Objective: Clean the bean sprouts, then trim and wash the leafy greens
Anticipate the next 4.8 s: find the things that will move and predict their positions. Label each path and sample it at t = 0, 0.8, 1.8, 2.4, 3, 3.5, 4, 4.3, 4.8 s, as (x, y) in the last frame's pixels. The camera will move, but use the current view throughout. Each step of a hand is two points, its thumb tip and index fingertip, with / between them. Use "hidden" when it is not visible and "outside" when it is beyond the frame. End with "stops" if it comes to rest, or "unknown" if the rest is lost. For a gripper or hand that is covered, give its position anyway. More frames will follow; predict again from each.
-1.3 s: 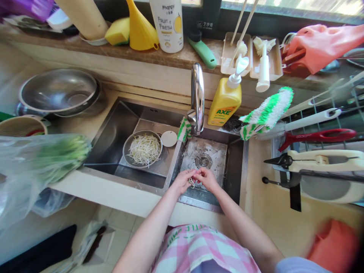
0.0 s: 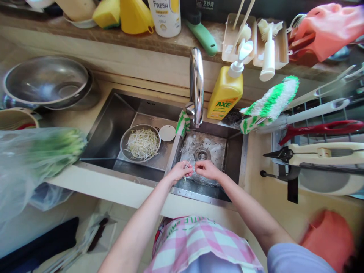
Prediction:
handful of bean sprouts: (187, 170) (182, 167) (184, 165) (178, 163) (193, 172) (192, 172) (193, 175) (191, 173) (185, 164)
left hand: (195, 169)/(192, 168) (189, 163)/(185, 163) (189, 161)/(186, 161) (180, 155)/(179, 155) (197, 163)/(195, 165) (197, 166)/(195, 164) (199, 167)/(197, 166) (197, 164)/(195, 164) (188, 161)/(187, 160)
right hand: (197, 169)/(197, 172) (196, 162)/(196, 163) (199, 167)/(198, 166) (179, 176)/(180, 176) (198, 164)/(196, 167) (198, 165)/(199, 161) (197, 169)/(197, 169) (201, 170)/(199, 171) (197, 168)/(196, 169)

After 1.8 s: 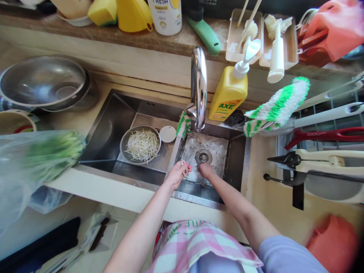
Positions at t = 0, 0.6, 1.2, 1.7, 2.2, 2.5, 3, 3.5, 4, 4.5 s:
handful of bean sprouts: (185, 169) (179, 167) (194, 176) (193, 176) (194, 180) (192, 177) (186, 169) (135, 146) hidden hidden
left hand: (190, 164)/(187, 165) (181, 159)/(179, 158) (199, 167)/(196, 169) (198, 170)/(196, 168) (200, 171)/(199, 170) (199, 168)/(196, 168) (189, 165)/(188, 164) (142, 145)/(141, 146) (150, 148)/(153, 143) (201, 175)/(197, 176)
right hand: (200, 169)/(199, 169) (180, 179)/(181, 178) (199, 168)/(197, 170) (200, 170)/(200, 165) (199, 173)/(198, 173) (202, 174)/(200, 175) (198, 171)/(197, 173) (213, 175)/(210, 174) (201, 180)/(202, 181) (215, 166)/(213, 163)

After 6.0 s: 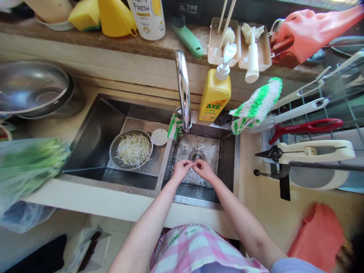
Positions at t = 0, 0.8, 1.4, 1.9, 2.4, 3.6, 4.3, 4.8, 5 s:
small bunch of bean sprouts: (191, 165) (181, 166) (181, 162) (183, 170) (190, 179) (185, 174) (183, 173) (185, 171) (187, 170)
left hand: (193, 163)/(193, 164) (181, 165)/(182, 163) (183, 160)/(184, 161) (185, 170)/(186, 169) (192, 177)/(193, 175) (186, 174)/(188, 176) (184, 174)/(187, 174) (187, 169)/(189, 171) (190, 168)/(191, 170)

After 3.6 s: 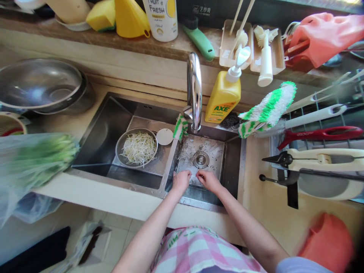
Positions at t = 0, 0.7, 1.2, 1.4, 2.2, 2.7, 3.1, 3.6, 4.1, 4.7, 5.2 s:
small bunch of bean sprouts: (189, 175) (187, 174) (189, 172) (192, 172) (189, 166) (187, 163) (200, 179) (190, 179) (188, 176) (187, 170) (189, 169)
left hand: (190, 176)/(192, 177) (188, 176)/(191, 175) (191, 170)/(193, 173) (194, 170)/(196, 171) (193, 164)/(194, 167) (190, 160)/(192, 162) (204, 180)/(200, 181) (194, 174)/(193, 177) (192, 171)/(190, 172) (195, 167)/(193, 170) (192, 170)/(187, 172)
right hand: (199, 178)/(196, 177) (201, 158)/(199, 158) (200, 168)/(200, 171) (197, 174)/(197, 178) (197, 178)/(197, 181) (198, 172)/(197, 174) (207, 169)/(206, 167) (196, 163)/(196, 163) (198, 168)/(198, 170) (195, 175)/(198, 179) (195, 165)/(195, 166)

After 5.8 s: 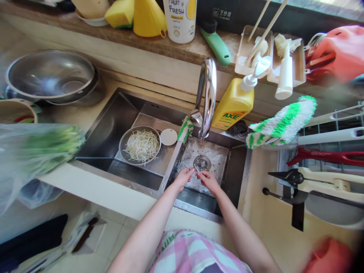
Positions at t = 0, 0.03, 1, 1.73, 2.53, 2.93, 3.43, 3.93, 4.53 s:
small bunch of bean sprouts: (192, 173) (193, 173) (191, 171) (188, 177) (190, 175) (193, 181) (188, 184) (184, 177) (189, 180)
left hand: (196, 169)/(195, 171) (197, 170)/(196, 172) (196, 168)/(194, 170) (191, 172)/(190, 173) (197, 175)/(194, 176) (198, 180)/(196, 184) (194, 179)/(191, 184) (191, 177)/(188, 179) (196, 178)/(193, 181)
right hand: (197, 172)/(197, 177) (197, 173)/(196, 179) (201, 178)/(201, 181) (204, 174)/(201, 174) (194, 179)/(192, 183) (199, 180)/(195, 176) (199, 174)/(199, 172) (194, 172)/(193, 167) (191, 184)/(190, 188)

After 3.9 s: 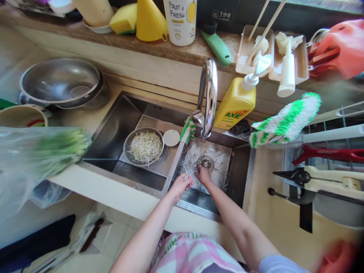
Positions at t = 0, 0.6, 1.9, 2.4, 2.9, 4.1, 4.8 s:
small bunch of bean sprouts: (188, 177) (192, 180) (185, 175) (187, 174) (183, 171) (185, 170) (188, 178)
left hand: (195, 177)/(191, 180) (199, 178)/(196, 181) (192, 174)/(191, 176) (191, 172)/(190, 172) (185, 169)/(185, 170) (190, 169)/(189, 172) (196, 181)/(194, 180)
right hand: (197, 172)/(196, 167) (194, 184)/(194, 189) (198, 181)/(198, 181) (201, 172)/(200, 176) (207, 177)/(206, 176) (200, 178)/(200, 181) (203, 180)/(203, 179)

